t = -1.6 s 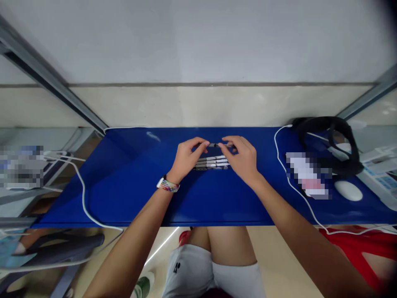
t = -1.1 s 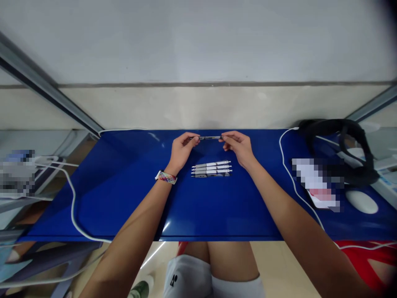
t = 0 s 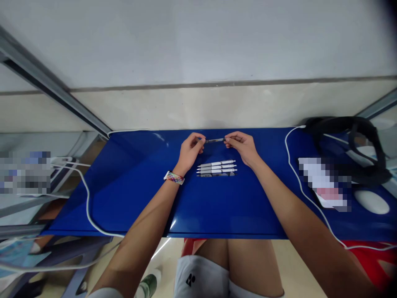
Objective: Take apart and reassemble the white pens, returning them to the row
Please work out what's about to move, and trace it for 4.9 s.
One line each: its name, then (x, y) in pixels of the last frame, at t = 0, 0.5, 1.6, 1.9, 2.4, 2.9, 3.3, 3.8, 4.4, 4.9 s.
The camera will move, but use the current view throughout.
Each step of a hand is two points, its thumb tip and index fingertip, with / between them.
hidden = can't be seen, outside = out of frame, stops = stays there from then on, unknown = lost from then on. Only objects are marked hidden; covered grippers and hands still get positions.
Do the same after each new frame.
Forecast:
left hand: (206, 138)/(205, 140) (205, 135)/(204, 146) (204, 134)/(204, 146) (207, 143)/(205, 138) (206, 133)/(204, 142) (207, 134)/(203, 135) (206, 135)/(202, 136) (201, 131)/(200, 145) (203, 135)/(201, 137) (203, 139)/(200, 136)

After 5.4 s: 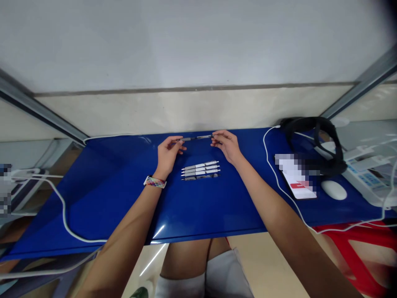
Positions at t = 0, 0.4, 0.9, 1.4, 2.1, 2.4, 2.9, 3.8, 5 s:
left hand: (184, 141)/(182, 138) (182, 141)/(181, 139) (181, 142)/(180, 139) (181, 138)/(180, 146) (183, 137)/(181, 144) (182, 137)/(181, 143) (181, 136)/(180, 145) (183, 137)/(178, 156) (188, 141)/(189, 142)

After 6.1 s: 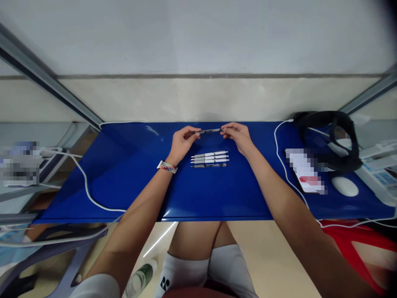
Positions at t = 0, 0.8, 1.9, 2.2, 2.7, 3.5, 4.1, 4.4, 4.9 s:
right hand: (221, 129)/(222, 128) (228, 121)/(220, 119) (228, 123)/(223, 121) (230, 123)/(224, 121) (227, 124)/(223, 122) (230, 123)/(224, 122) (230, 125)/(227, 122) (230, 124)/(225, 123) (232, 123)/(223, 123)

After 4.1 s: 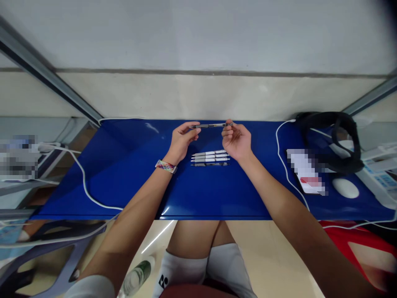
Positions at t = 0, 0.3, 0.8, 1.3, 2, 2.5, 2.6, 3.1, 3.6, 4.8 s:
gray translucent pen: (209, 126) (209, 125) (208, 126) (209, 126) (209, 139) (211, 149) stops
left hand: (202, 131)/(199, 124) (202, 131)/(199, 124) (201, 131)/(198, 123) (202, 131)/(199, 124) (203, 137)/(204, 139) (204, 148)/(207, 150) (203, 149)/(206, 151) (201, 147)/(203, 149) (193, 140)/(199, 139) (195, 147)/(199, 151)
right hand: (231, 123)/(229, 120) (232, 123)/(226, 122) (233, 122)/(225, 122) (232, 123)/(227, 118) (219, 139)/(217, 139) (221, 148)/(219, 149) (221, 149)/(218, 151) (223, 148)/(218, 146) (227, 142)/(223, 137) (221, 173)/(216, 174)

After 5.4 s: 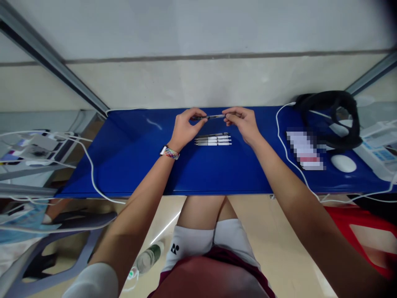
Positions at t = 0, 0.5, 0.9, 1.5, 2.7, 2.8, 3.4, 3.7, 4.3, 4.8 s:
left hand: (207, 120)/(206, 118) (205, 123)/(204, 121) (205, 124)/(204, 122) (205, 121)/(202, 124) (202, 119)/(200, 113) (202, 120)/(200, 118) (196, 116)/(195, 115) (195, 117)/(192, 113) (192, 112)/(191, 117) (192, 111)/(191, 120)
right hand: (223, 114)/(222, 115) (225, 120)/(226, 119) (225, 120)/(227, 120) (225, 119)/(226, 118) (226, 116)/(227, 117) (226, 117)/(227, 116) (232, 113)/(231, 112) (235, 111)/(235, 110) (236, 113)/(236, 112) (236, 114)/(237, 112)

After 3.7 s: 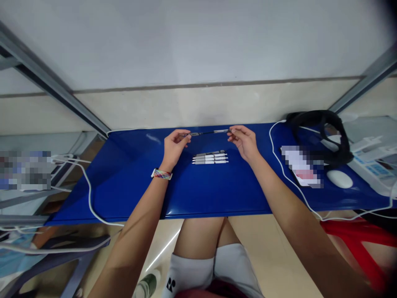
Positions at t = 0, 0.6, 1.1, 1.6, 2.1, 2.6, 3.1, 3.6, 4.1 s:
left hand: (192, 137)/(190, 133) (190, 133)/(189, 137) (190, 132)/(189, 140) (189, 132)/(188, 138) (190, 132)/(188, 138) (191, 132)/(189, 138) (198, 136)/(195, 143) (196, 135)/(194, 146) (196, 138)/(196, 136)
right hand: (231, 130)/(231, 129) (231, 132)/(232, 130) (231, 133)/(232, 130) (232, 133)/(232, 131) (232, 132)/(233, 130) (232, 132)/(233, 130) (224, 136)/(225, 134) stops

